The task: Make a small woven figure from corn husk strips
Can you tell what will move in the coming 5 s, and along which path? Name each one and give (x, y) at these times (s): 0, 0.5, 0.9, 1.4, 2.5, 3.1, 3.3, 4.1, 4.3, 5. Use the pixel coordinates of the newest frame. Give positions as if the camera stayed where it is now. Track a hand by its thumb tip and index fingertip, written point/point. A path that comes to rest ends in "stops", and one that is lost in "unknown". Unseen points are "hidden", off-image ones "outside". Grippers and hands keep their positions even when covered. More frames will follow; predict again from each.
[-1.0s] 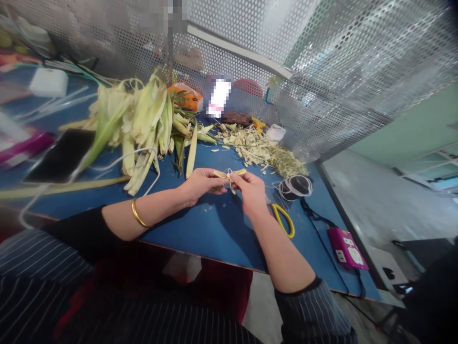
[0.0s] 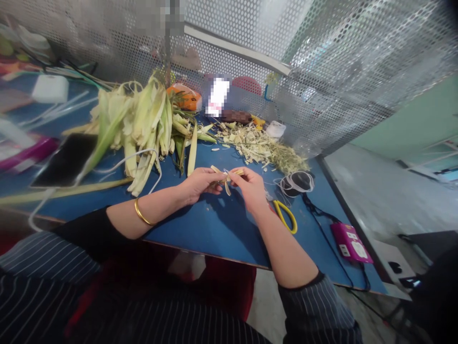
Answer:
small woven corn husk figure: (226, 177) (226, 179) (225, 180) (221, 179) (221, 141) (237, 134) (239, 134) (246, 142) stops
scissors with red and yellow handles: (281, 210) (281, 210) (281, 210) (281, 210) (276, 179) (262, 169) (261, 169) (264, 168) (263, 168) (260, 168)
left hand: (228, 176)/(226, 180) (229, 178)/(226, 181) (228, 178)/(225, 183) (229, 177)/(222, 182) (228, 136)/(226, 138) (241, 132)/(237, 133) (243, 133)/(241, 136) (250, 142)/(247, 146) stops
right hand: (230, 174)/(230, 175) (238, 169)/(238, 171) (232, 173)/(235, 168) (240, 168)/(243, 163) (277, 184)/(268, 176) (262, 165)/(255, 166) (261, 164)/(254, 167) (266, 162)/(258, 167) (261, 163)/(255, 166) (256, 163)/(251, 166)

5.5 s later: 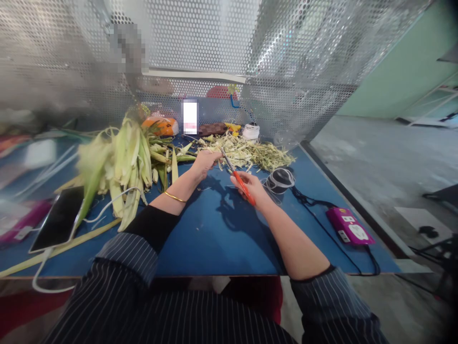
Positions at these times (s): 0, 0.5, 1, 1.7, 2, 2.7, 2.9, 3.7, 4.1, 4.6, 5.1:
small woven corn husk figure: (220, 156) (220, 156) (220, 158) (203, 172) (200, 170) (202, 171) (201, 171) (215, 176) (219, 181) (217, 181) (187, 160)
scissors with red and yellow handles: (237, 177) (236, 178) (248, 172) (234, 184) (227, 186) (227, 189) (227, 189) (236, 180) (240, 179) (239, 179) (229, 187)
left hand: (222, 156)/(221, 160) (223, 157)/(220, 161) (223, 151)/(223, 155) (204, 169)/(203, 169) (199, 166)/(199, 168) (202, 168)/(201, 170) (202, 168)/(202, 169) (214, 177)/(213, 174) (212, 174)/(218, 179) (218, 182)/(217, 180) (191, 160)/(189, 160)
right hand: (230, 178)/(230, 177) (228, 179)/(229, 180) (241, 167)/(240, 169) (225, 190)/(229, 175) (221, 197)/(223, 182) (221, 196)/(220, 188) (221, 196)/(221, 188) (225, 185)/(228, 176) (227, 185)/(231, 175) (229, 183)/(232, 173) (222, 198)/(224, 187)

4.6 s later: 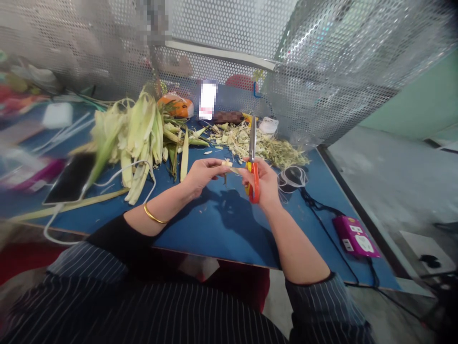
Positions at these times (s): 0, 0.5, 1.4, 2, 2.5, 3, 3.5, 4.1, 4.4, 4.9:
small woven corn husk figure: (228, 167) (202, 140) (207, 143) (211, 149) (212, 149) (210, 149) (221, 157) (227, 176) (230, 176) (220, 162)
scissors with red and yellow handles: (253, 168) (239, 175) (235, 179) (232, 183) (232, 183) (239, 177) (245, 172) stops
left hand: (230, 167)/(228, 166) (206, 140)/(203, 140) (207, 143)/(205, 142) (213, 150)/(211, 150) (214, 151)/(212, 151) (212, 148)/(210, 147) (220, 154)/(216, 154) (231, 172)/(228, 171) (233, 180)/(233, 175) (224, 162)/(217, 158)
right hand: (241, 170)/(245, 161) (231, 184)/(234, 175) (229, 181)/(226, 180) (223, 183)/(223, 182) (222, 183)/(223, 183) (229, 176)/(229, 176) (237, 171)/(236, 168) (232, 177)/(237, 166) (233, 176)/(239, 166) (236, 177)/(241, 166)

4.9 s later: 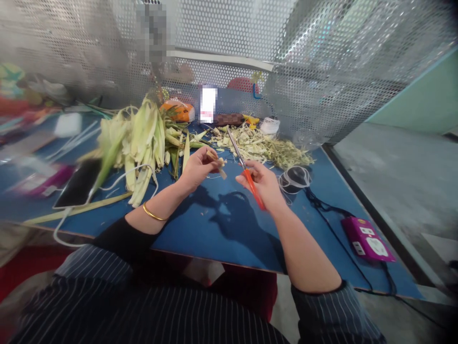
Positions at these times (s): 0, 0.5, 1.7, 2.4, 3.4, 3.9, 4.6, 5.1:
small woven corn husk figure: (220, 164) (209, 149) (213, 155) (214, 158) (217, 154) (233, 167) (231, 177) (208, 151)
scissors with red and yellow handles: (246, 174) (234, 184) (231, 184) (232, 184) (252, 171) (256, 170) (252, 171) (250, 172)
left hand: (224, 163)/(217, 160) (210, 152)/(204, 151) (213, 159)/(214, 157) (212, 165)/(214, 163) (216, 159)/(211, 156) (230, 173)/(230, 164) (235, 174)/(233, 177) (209, 146)/(209, 150)
right hand: (236, 178)/(241, 167) (240, 176)/(223, 186) (238, 171)/(219, 186) (237, 171)/(220, 186) (246, 173)/(239, 168) (241, 170)/(247, 164) (234, 178)/(240, 167) (238, 184)/(243, 169)

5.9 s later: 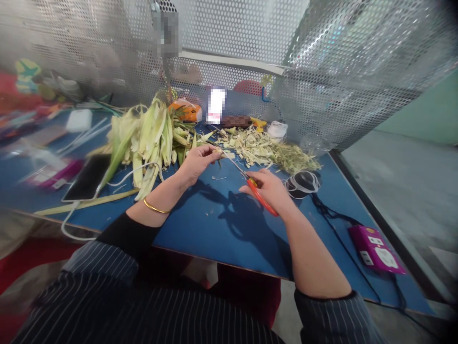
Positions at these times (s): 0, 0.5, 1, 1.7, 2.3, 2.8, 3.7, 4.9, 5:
small woven corn husk figure: (218, 154) (219, 154) (218, 155) (231, 176) (245, 173) (223, 157) (218, 156) (220, 156) (222, 159)
scissors with red and yellow handles: (250, 182) (251, 181) (262, 173) (261, 171) (256, 179) (251, 177) (245, 183) (239, 188) (237, 191)
left hand: (224, 153)/(222, 156) (223, 153)/(222, 154) (219, 152)/(216, 154) (235, 172)/(228, 173) (241, 174)/(243, 169) (223, 154)/(222, 157) (220, 153)/(219, 156) (219, 151)/(220, 156) (223, 155)/(222, 158)
right hand: (238, 188)/(242, 177) (239, 188)/(243, 180) (255, 174)/(247, 165) (243, 178)/(255, 163) (243, 180)/(243, 175) (241, 184)/(248, 169) (237, 187)/(239, 177) (241, 191)/(243, 180) (240, 188)/(241, 182)

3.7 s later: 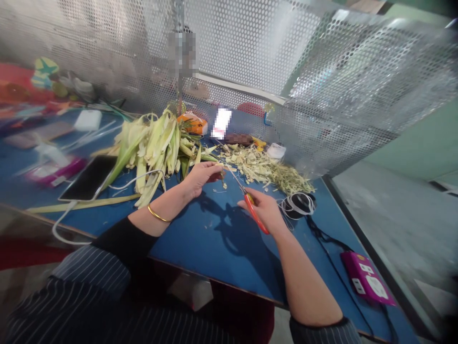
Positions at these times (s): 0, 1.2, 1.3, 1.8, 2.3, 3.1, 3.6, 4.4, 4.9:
small woven corn husk figure: (223, 170) (225, 170) (227, 173) (238, 192) (236, 196) (238, 193) stops
scissors with red and yellow handles: (248, 199) (240, 203) (238, 206) (239, 212) stops
left hand: (225, 168)/(224, 170) (225, 165)/(224, 170) (228, 169)/(227, 173) (244, 193)/(242, 192) (240, 192)/(237, 194) (243, 187)/(238, 192) (244, 192)/(238, 196) (244, 188)/(237, 198) (241, 181)/(238, 193)
right hand: (239, 202)/(240, 192) (241, 205)/(243, 195) (241, 203)/(242, 197) (237, 198)/(239, 202) stops

